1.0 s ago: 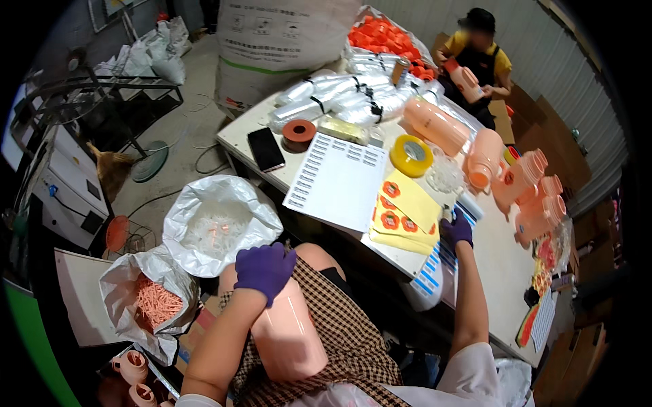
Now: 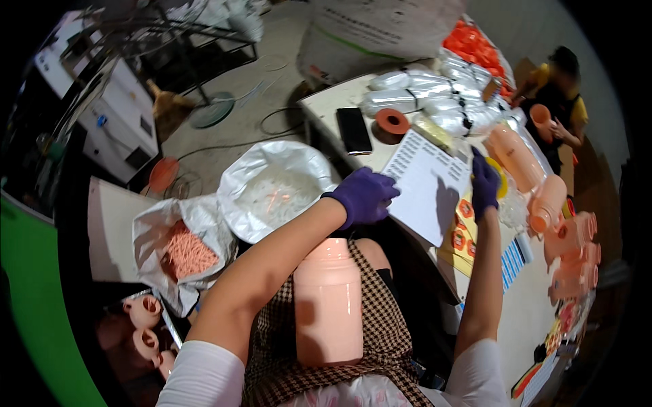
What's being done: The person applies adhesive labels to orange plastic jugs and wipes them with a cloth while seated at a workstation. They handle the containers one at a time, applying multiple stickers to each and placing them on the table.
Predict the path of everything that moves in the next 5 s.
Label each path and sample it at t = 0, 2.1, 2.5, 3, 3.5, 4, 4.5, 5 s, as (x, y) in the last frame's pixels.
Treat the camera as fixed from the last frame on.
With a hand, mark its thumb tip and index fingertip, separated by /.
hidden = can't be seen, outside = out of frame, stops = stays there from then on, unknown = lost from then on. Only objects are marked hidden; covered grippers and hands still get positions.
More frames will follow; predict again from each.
peach plastic jug: (146, 344) (146, 344) (137, 360) (205, 349) (231, 291) (255, 296) (144, 264) (234, 290)
left hand: (386, 207)/(395, 194) (185, 365)/(183, 362) (162, 349)/(146, 344) (221, 356)/(226, 329) (284, 315)/(262, 279) (272, 299)/(248, 280) (138, 266)/(94, 258) (245, 307)/(214, 273)

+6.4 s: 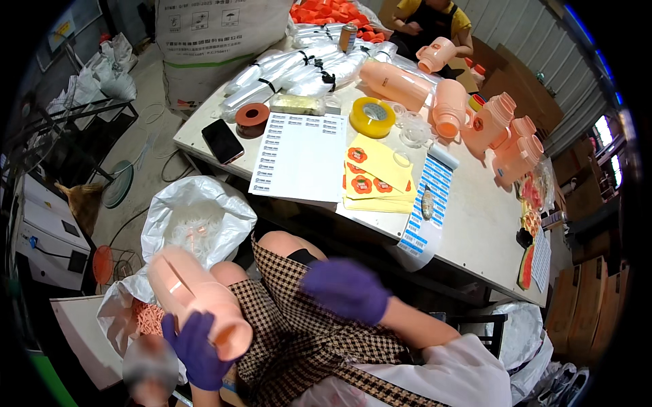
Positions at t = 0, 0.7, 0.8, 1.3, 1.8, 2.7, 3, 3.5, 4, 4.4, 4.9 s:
peach plastic jug: (199, 300) (246, 293) (254, 293) (260, 292) (264, 292) (248, 289) (229, 331) (273, 313) (268, 308) (274, 307) (277, 306)
blue barcode sticker: hidden hidden hidden hidden (264, 256) (269, 226) (303, 331) hidden hidden hidden hidden
orange flower sticker: hidden hidden hidden hidden hidden hidden hidden hidden (366, 169) (362, 177) (366, 227)
yellow sticker sheet: (379, 163) (379, 163) (379, 163) (379, 163) (379, 163) (379, 163) (381, 165) (382, 179) (377, 179) (378, 177) (372, 175)
left hand: (243, 337)/(217, 319) (276, 350)/(293, 342) (275, 343)/(293, 336) (270, 335)/(302, 339) (271, 336)/(307, 338) (228, 361)/(220, 346) (159, 319)/(164, 310) (222, 269)/(234, 259) (217, 261)/(223, 263) (233, 268)/(236, 257) (228, 258)/(243, 252)
right hand: (320, 299)/(309, 286) (416, 221)/(423, 215) (420, 223)/(426, 217) (422, 219)/(427, 212) (271, 241)/(274, 238) (254, 215)/(261, 223) (353, 181)/(362, 161) (362, 182)/(368, 171) (364, 172)/(370, 167) (365, 174)/(368, 170) (364, 217)/(358, 192)

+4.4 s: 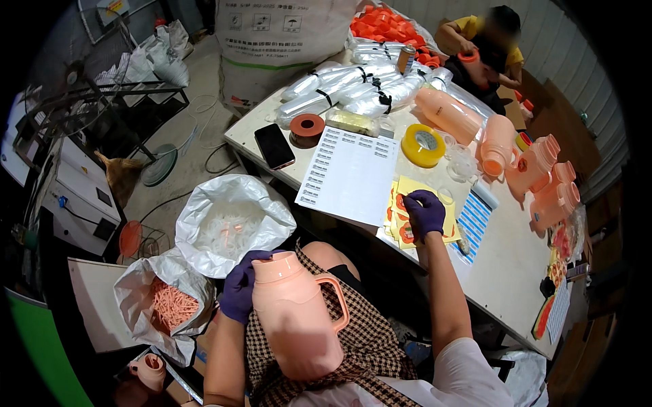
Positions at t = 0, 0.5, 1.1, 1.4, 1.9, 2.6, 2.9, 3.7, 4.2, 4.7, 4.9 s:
peach plastic jug: (296, 315) (299, 315) (302, 318) (286, 325) (270, 335) (298, 320) stops
orange flower sticker: (404, 202) (401, 254) (316, 329) (289, 345) (269, 365) (324, 315) (323, 315) hidden hidden hidden hidden
left hand: (265, 272)/(269, 262) (262, 262)/(277, 257) (268, 262)/(272, 263) (226, 281)/(243, 271) (189, 295)/(211, 272) (279, 261)/(272, 256) (315, 231)/(319, 197) (314, 205)/(316, 182) (264, 297)/(256, 264) (287, 307)/(259, 262) (284, 310)/(257, 260)
right hand: (408, 201)/(411, 197) (401, 244)/(399, 219) (315, 325)/(317, 277) (334, 317)/(353, 271) (343, 354)/(334, 347) (469, 232)/(473, 224) (404, 194)/(403, 176) (407, 130)/(404, 120) (312, 320)/(292, 311) (325, 317)/(303, 304) (416, 251)/(413, 231)

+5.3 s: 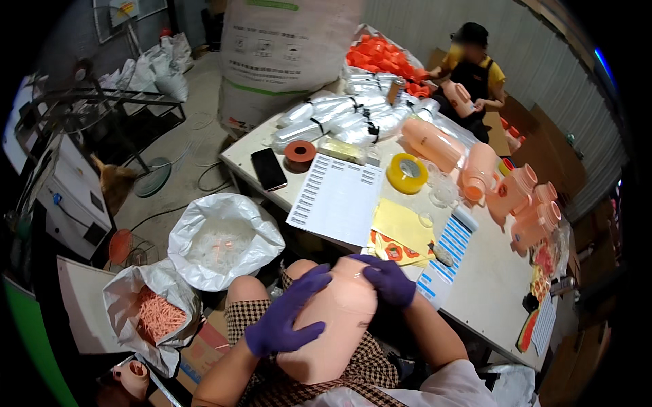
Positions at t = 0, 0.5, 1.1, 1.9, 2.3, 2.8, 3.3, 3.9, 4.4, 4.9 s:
peach plastic jug: (328, 322) hidden hidden (453, 119) (453, 119) (453, 119) (453, 119) (453, 119) hidden hidden
peach plastic jug: outside outside outside (158, 343) (172, 345) (204, 333) (121, 322) (189, 317) (152, 325) (158, 322)
clear plastic ring: (426, 219) (426, 219) (426, 219) (426, 219) (426, 219) (426, 219) (425, 218) (240, 335) (224, 332) hidden
left hand: (316, 327)/(315, 277) (187, 406)/(186, 404) outside (234, 364)/(178, 320) (236, 351)/(202, 331) (228, 340)/(201, 323) (123, 333)/(85, 328) (222, 332)/(192, 306) (228, 337)/(193, 309) (242, 338)/(211, 308)
right hand: (361, 273)/(354, 260) (420, 198)/(413, 191) (321, 275)/(314, 266) (231, 367)/(201, 343) (250, 372)/(229, 344) (232, 358)/(210, 342) (420, 228)/(423, 220) (263, 337)/(256, 324) (245, 344)/(235, 335) (230, 337)/(223, 330)

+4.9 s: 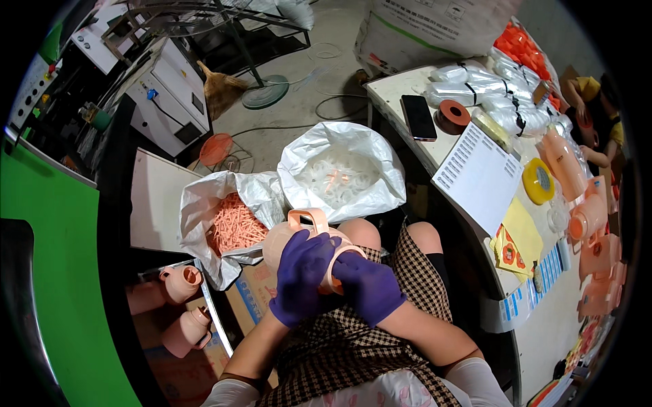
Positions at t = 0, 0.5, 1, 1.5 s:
peach plastic jug: (311, 254) (322, 251) (381, 267) (366, 271)
left hand: (350, 285)/(337, 243) (353, 272)/(347, 236) (357, 334)/(382, 346) (347, 310)/(377, 327)
right hand: (338, 279)/(333, 270) (347, 292)/(338, 280) (513, 300)/(523, 296) (511, 300)/(516, 298)

